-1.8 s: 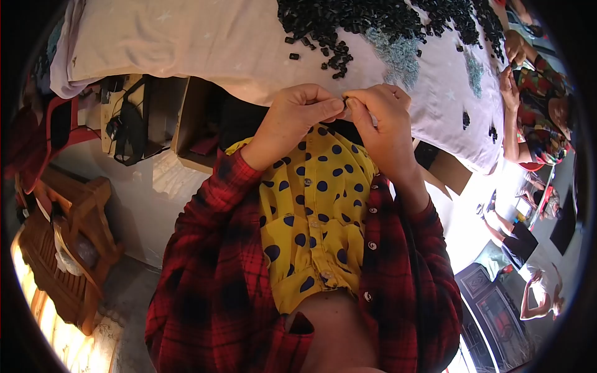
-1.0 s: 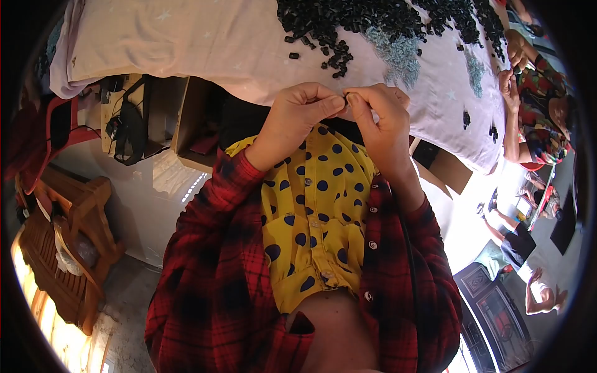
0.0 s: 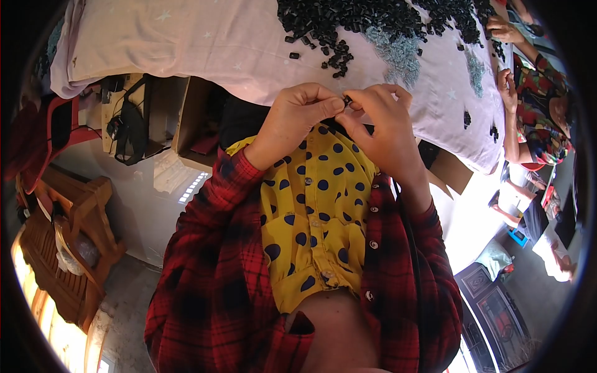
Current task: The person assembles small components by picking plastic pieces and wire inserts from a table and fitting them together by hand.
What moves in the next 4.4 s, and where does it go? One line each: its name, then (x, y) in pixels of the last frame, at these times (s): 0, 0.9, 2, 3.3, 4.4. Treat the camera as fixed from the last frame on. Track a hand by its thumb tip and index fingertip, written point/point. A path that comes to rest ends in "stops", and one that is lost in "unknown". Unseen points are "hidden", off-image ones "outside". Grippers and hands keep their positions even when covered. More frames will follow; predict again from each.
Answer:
left hand: (337, 102)/(340, 105) (343, 94)/(345, 104) (304, 49)/(297, 49) (304, 59)/(295, 51) (304, 59)/(296, 53)
right hand: (348, 113)/(346, 98) (350, 107)/(351, 97) (396, 88)/(386, 66) (404, 97)/(398, 75) (397, 100)/(387, 83)

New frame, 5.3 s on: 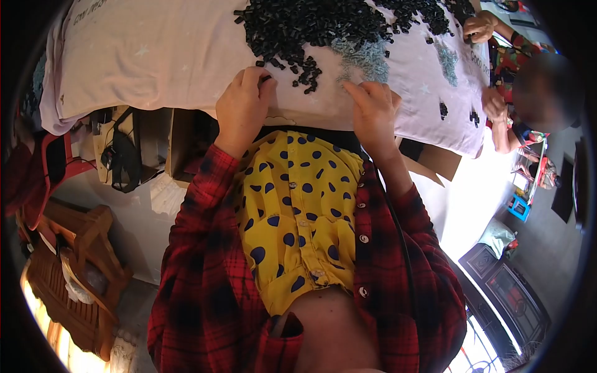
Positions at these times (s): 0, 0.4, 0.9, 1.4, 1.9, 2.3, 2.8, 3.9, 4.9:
black plastic housing: (265, 78) (264, 79) (265, 79) (265, 78) (265, 79) (279, 92) (298, 111) (308, 116) (313, 113)
small wire spring: hidden hidden hidden hidden hidden hidden (331, 99) (319, 104) hidden
right hand: (359, 99)/(347, 84) (357, 96)/(343, 81) (363, 91)/(361, 80) (354, 93)/(358, 90) (357, 97)/(360, 94) (357, 99)/(361, 96) (338, 100)/(334, 93) (325, 104)/(322, 99) (324, 116)/(317, 106)

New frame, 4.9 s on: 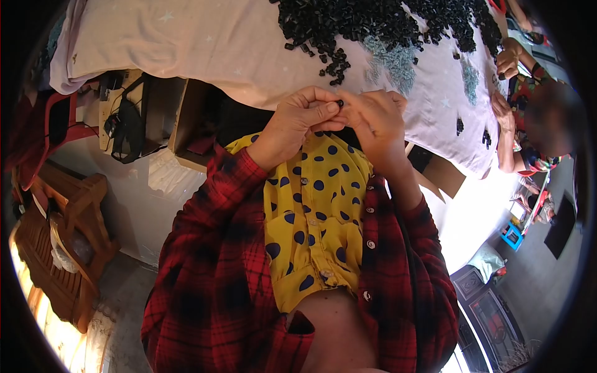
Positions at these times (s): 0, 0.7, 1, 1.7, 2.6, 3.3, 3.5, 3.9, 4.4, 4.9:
black plastic housing: (339, 104) (333, 109) (332, 110) (328, 110) (325, 106) (336, 97) (337, 98) (337, 101) stops
small black plastic insert: hidden hidden hidden hidden (345, 79) (346, 95) (343, 96) hidden hidden hidden
left hand: (329, 101)/(339, 100) (327, 109)/(331, 108) (326, 109)/(331, 108) (321, 109)/(327, 109) (318, 105)/(323, 104) (329, 98)/(333, 95) (329, 99)/(333, 95) (330, 100)/(334, 98) stops
right hand: (351, 109)/(345, 98) (373, 88)/(377, 82) (376, 91)/(371, 80) (372, 99)/(371, 92) (349, 83)/(348, 81) (351, 97)/(346, 90) (351, 98)/(344, 88) (346, 100)/(340, 91) (345, 101)/(343, 92) (346, 106)/(343, 101)

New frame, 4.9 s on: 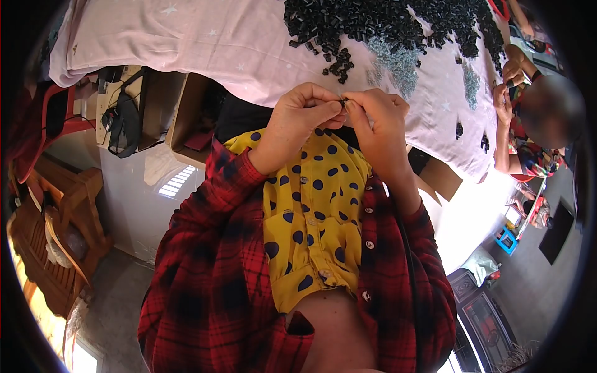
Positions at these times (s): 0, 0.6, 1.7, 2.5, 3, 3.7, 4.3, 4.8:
left hand: (334, 102)/(337, 102) (338, 108)/(341, 108) (336, 103)/(343, 113) (333, 99)/(336, 113) (330, 94)/(337, 107) (345, 86)/(349, 98) (305, 46)/(303, 47) (309, 49)/(314, 43)
right hand: (350, 106)/(347, 101) (354, 108)/(350, 104) (345, 115)/(348, 102) (340, 111)/(343, 100) (338, 109)/(343, 94) (347, 102)/(353, 93) (383, 92)/(378, 79) (389, 95)/(392, 90)

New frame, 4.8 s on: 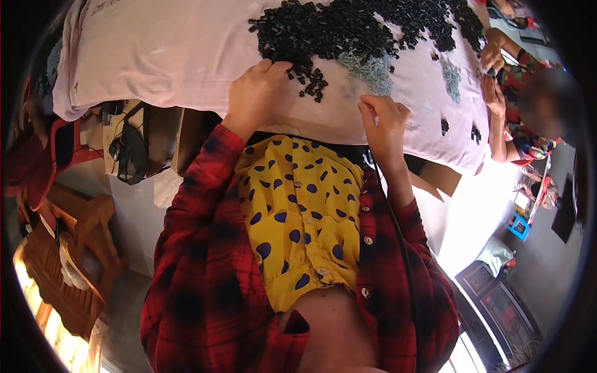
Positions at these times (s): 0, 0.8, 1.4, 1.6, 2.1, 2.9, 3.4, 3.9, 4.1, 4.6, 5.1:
black plastic housing: hidden (288, 80) (300, 104) (312, 110) (321, 112) (318, 114) (300, 120) (298, 115) (302, 112) (313, 111) (312, 112)
small wire spring: hidden hidden hidden (372, 92) (330, 105) hidden hidden hidden hidden hidden hidden
small black plastic insert: hidden hidden hidden hidden hidden hidden hidden hidden (311, 83) (318, 105) (315, 107)
left hand: (282, 76)/(286, 69) (281, 84)/(279, 79) (291, 101)/(294, 108) (303, 104)/(314, 110) (314, 110)/(324, 109) (313, 111)/(321, 111) (293, 116)/(300, 117) (290, 112)/(299, 114) (293, 108)/(303, 110) (303, 110)/(310, 106) (304, 111)/(310, 108)
right hand: (362, 107)/(363, 101) (355, 103)/(359, 101) (370, 100)/(374, 98) (377, 94)/(374, 89) (335, 106)/(331, 100) (331, 118)/(320, 111) (297, 84)/(294, 83) (298, 82)/(299, 83) (318, 85)/(312, 78) (324, 107)/(321, 102) (320, 108)/(318, 103)

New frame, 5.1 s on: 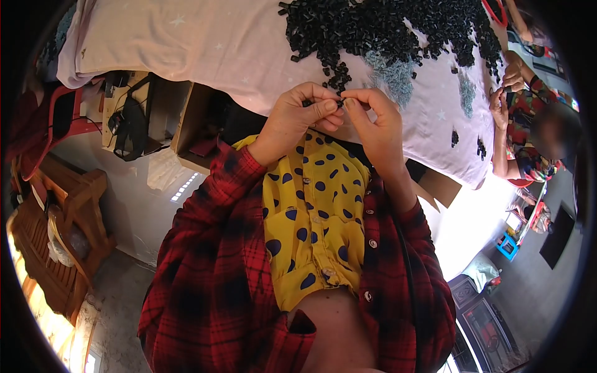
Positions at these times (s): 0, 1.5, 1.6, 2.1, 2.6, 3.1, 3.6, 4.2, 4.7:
left hand: (330, 101)/(335, 100) (335, 103)/(338, 108) (335, 103)/(339, 107) (336, 103)/(342, 114) (335, 104)/(340, 111) (338, 106)/(340, 113) stops
right hand: (348, 101)/(346, 96) (339, 117)/(343, 103) (339, 117)/(344, 105) (342, 119)/(345, 101) (345, 116)/(345, 101) (353, 110)/(349, 103) (351, 112)/(349, 105) (353, 113)/(350, 106) (348, 123)/(349, 107)

